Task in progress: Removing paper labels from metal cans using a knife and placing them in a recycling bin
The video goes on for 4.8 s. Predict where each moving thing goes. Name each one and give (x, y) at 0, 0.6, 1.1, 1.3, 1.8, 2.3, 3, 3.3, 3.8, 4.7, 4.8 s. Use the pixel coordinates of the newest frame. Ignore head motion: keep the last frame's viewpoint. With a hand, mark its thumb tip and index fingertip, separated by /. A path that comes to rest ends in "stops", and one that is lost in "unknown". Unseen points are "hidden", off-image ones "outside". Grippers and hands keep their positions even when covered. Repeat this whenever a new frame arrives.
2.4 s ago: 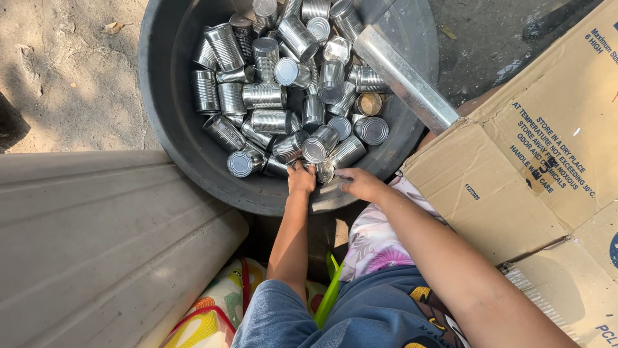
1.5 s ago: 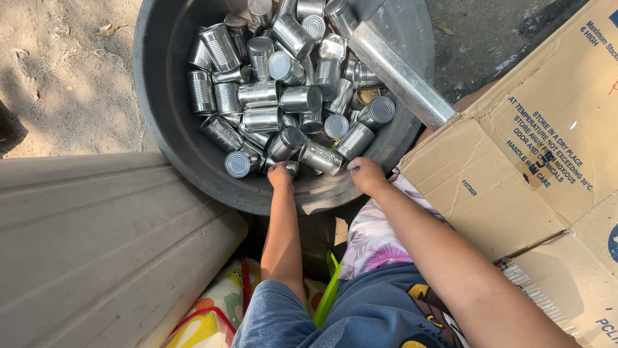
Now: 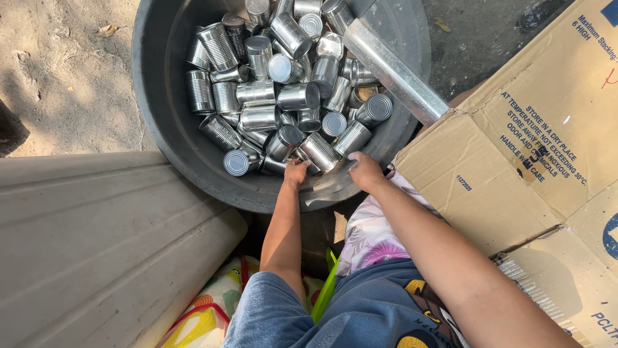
ribbed silver can: (261, 118) (257, 123) (262, 85) (277, 85) (277, 85) (289, 72) (295, 59) stops
ribbed silver can: (226, 97) (226, 97) (226, 97) (226, 97) (242, 102) (261, 96) (223, 66) stops
left hand: (310, 162)/(303, 162) (275, 135)/(261, 129) (294, 91)/(272, 90) (320, 92)/(304, 78) (250, 119)/(228, 114) (277, 121)/(257, 113) (279, 148)/(269, 139) (288, 154)/(277, 145) (292, 156)/(278, 144) stops
right hand: (350, 170)/(349, 158) (345, 177)/(338, 168) (346, 174)/(341, 167) (345, 173)/(341, 165) (345, 172)/(341, 165) (344, 174)/(339, 167) (344, 172)/(339, 166) (351, 165)/(339, 158) (351, 167)/(330, 156) (334, 180)/(330, 154) (334, 180)/(330, 155)

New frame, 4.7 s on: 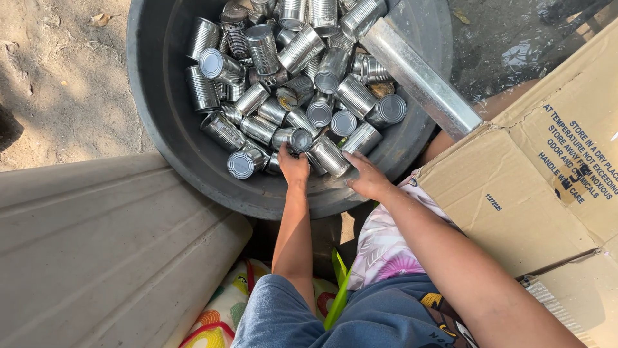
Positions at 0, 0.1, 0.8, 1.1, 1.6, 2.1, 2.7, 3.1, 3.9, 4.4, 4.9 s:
silver can with label residue: hidden hidden hidden hidden hidden hidden hidden hidden (221, 78) (236, 79) (242, 78)
ribbed silver can: (245, 162) (245, 162) (292, 119) (301, 110) (343, 97) (396, 45) stops
ribbed silver can: (203, 89) (203, 89) (203, 89) (203, 89) (203, 89) (203, 89) (214, 83) (213, 78) (357, 32) (369, 36) (369, 36)
left hand: (302, 155)/(286, 142) (300, 156)/(283, 142) (264, 119)/(286, 129) (274, 116)/(302, 129) (338, 132)/(322, 106) (282, 112)/(256, 110) (231, 98)/(204, 102) (231, 91)/(209, 99) (308, 81)/(294, 73) (224, 79)/(229, 90) (229, 83)/(235, 98)
right hand: (346, 182)/(342, 154) (347, 181)/(343, 154) (350, 181)/(347, 163) (348, 182)/(344, 166) (350, 184)/(344, 169) (357, 184)/(351, 169) (360, 174)/(355, 161) (356, 174)/(352, 162) (359, 181)/(354, 169) (362, 180)/(358, 169) (365, 177)/(363, 167)

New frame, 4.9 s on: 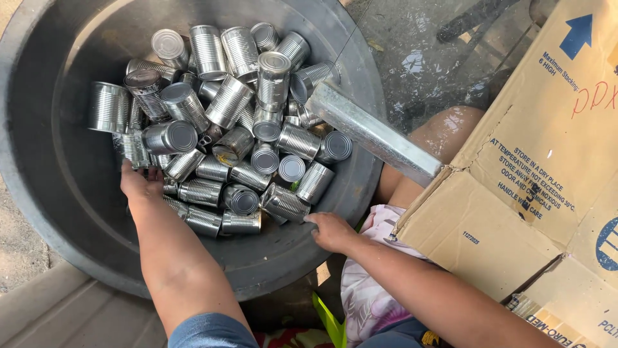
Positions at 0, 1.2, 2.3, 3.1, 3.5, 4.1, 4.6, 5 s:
silver can with label residue: (134, 148) (356, 205) outside outside outside outside outside outside
left hand: (121, 156)/(135, 166) (276, 181)/(214, 178) outside outside outside outside outside outside
right hand: (312, 229)/(306, 215) (348, 258)/(342, 227) outside outside outside outside outside outside

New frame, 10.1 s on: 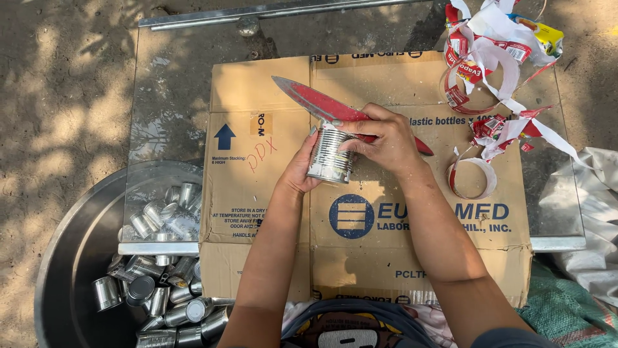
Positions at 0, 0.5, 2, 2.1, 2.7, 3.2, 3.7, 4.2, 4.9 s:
right hand: (337, 149)/(336, 124) (340, 150)/(340, 124) (342, 152)/(339, 132) (342, 152)/(339, 128) (362, 124)/(343, 115) (362, 129)/(338, 123) stops

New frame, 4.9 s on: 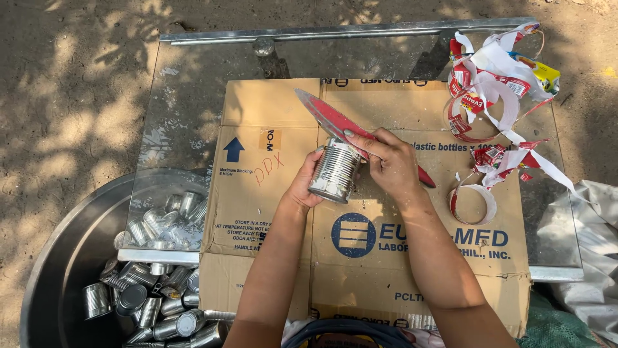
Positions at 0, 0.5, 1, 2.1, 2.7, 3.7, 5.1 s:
red kitchen knife: (362, 137) (360, 139) (360, 141) (362, 136) (361, 133) (354, 142) (395, 146)
left hand: (321, 145)/(347, 151) (323, 146)/(348, 153) (324, 149)/(344, 154) (326, 148)/(343, 154) (318, 146)/(347, 153) (317, 148)/(344, 155) (327, 176)/(331, 146)
right hand: (373, 145)/(347, 136) (373, 147)/(346, 139) (371, 149)/(343, 142) (373, 146)/(347, 139) (369, 144)/(345, 136) (368, 150)/(342, 141) (353, 142)/(345, 127)

